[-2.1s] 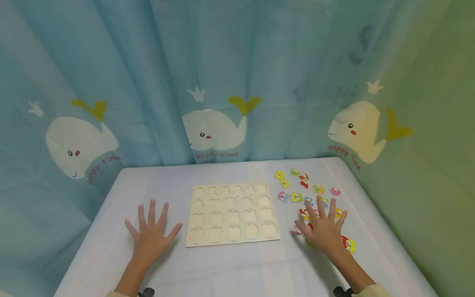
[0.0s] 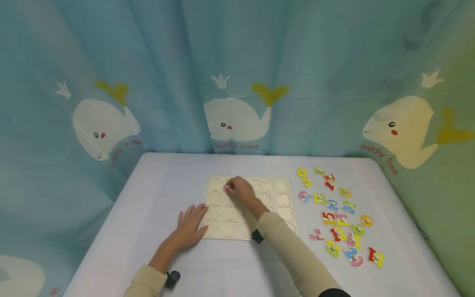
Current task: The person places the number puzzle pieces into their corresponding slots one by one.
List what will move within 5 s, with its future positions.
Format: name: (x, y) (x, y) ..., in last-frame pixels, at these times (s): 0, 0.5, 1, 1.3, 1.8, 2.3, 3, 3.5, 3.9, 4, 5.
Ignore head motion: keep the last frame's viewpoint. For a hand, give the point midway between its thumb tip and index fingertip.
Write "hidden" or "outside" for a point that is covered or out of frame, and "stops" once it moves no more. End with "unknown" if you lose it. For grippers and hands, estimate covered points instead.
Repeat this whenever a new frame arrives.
pink number 0 puzzle piece: (227, 189) (215, 184) stops
orange-red number 1 puzzle piece: (330, 177) (330, 177) (330, 177) (330, 177) (330, 177) (330, 177) (330, 177) (330, 173) (283, 180) (257, 187) (229, 184)
right hand: (227, 188) (214, 183) (264, 178) (313, 189) (341, 206) (343, 215) (338, 186) (329, 176) (282, 181) (258, 188) (225, 184)

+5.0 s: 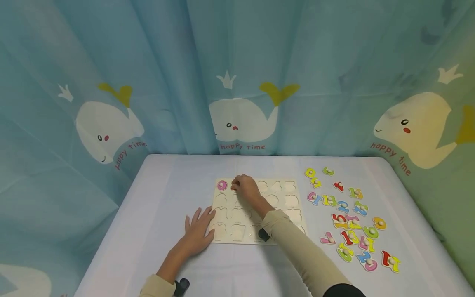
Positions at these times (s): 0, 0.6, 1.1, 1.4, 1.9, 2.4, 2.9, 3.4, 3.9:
blue number 2 puzzle piece: (343, 206) (343, 206) (343, 206) (343, 206) (343, 206) (326, 192) (251, 186) stops
right hand: (232, 186) (277, 178) (333, 174) (330, 174) (341, 185) (328, 193) (250, 187) (251, 181) (347, 188)

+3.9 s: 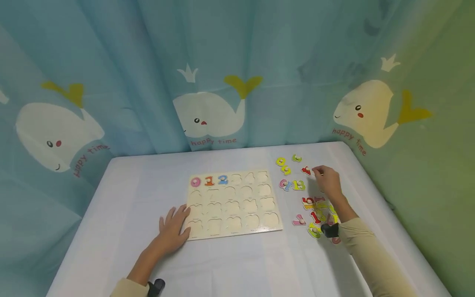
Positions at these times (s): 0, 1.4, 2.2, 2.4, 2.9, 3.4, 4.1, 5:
green number 3 puzzle piece: (297, 158) (297, 158) (297, 158) (297, 158) (291, 158) (235, 178) stops
red number 4 puzzle piece: (306, 171) (306, 171) (306, 171) (306, 171) (306, 171) (306, 171) (301, 167) (247, 178)
right hand: (313, 172) (337, 203) (327, 181) (308, 165) (293, 157) (236, 178) (301, 165) (249, 178)

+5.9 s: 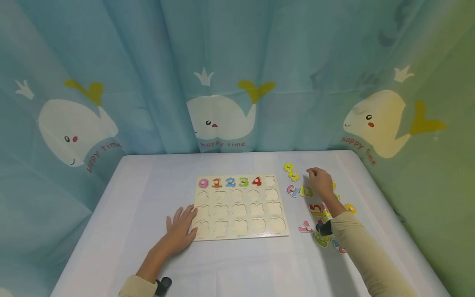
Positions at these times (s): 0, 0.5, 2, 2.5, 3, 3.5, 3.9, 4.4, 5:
yellow number 5 puzzle piece: (294, 176) (294, 176) (268, 180) stops
orange number 6 puzzle piece: (351, 209) (351, 209) (351, 209) (351, 209) (351, 209) (351, 209) (351, 209) (349, 209) (267, 196)

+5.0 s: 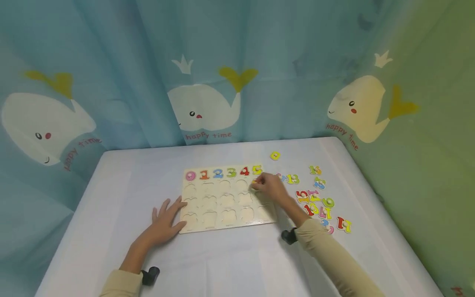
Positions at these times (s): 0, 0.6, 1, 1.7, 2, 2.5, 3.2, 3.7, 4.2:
orange number 6 puzzle piece: (255, 185) (188, 190) stops
pink number 7 puzzle piece: (293, 213) (293, 213) (293, 213) (293, 213) (293, 213) (293, 213) (293, 213) (292, 213) (230, 189)
right hand: (254, 186) (188, 190) (188, 191) (209, 175) (256, 167) (309, 169) (303, 179) (293, 214) (234, 189)

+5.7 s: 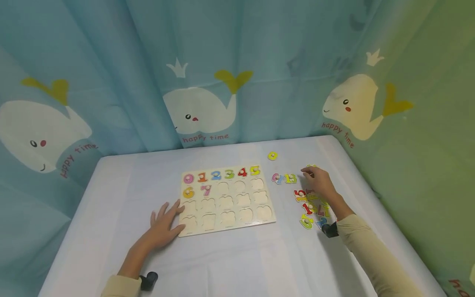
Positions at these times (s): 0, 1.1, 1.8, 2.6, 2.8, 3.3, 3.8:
yellow number 8 puzzle piece: (272, 156) (272, 156) (242, 175) (223, 188) stops
right hand: (303, 173) (283, 161) (246, 174) (251, 171) (285, 166) (327, 178) (319, 191)

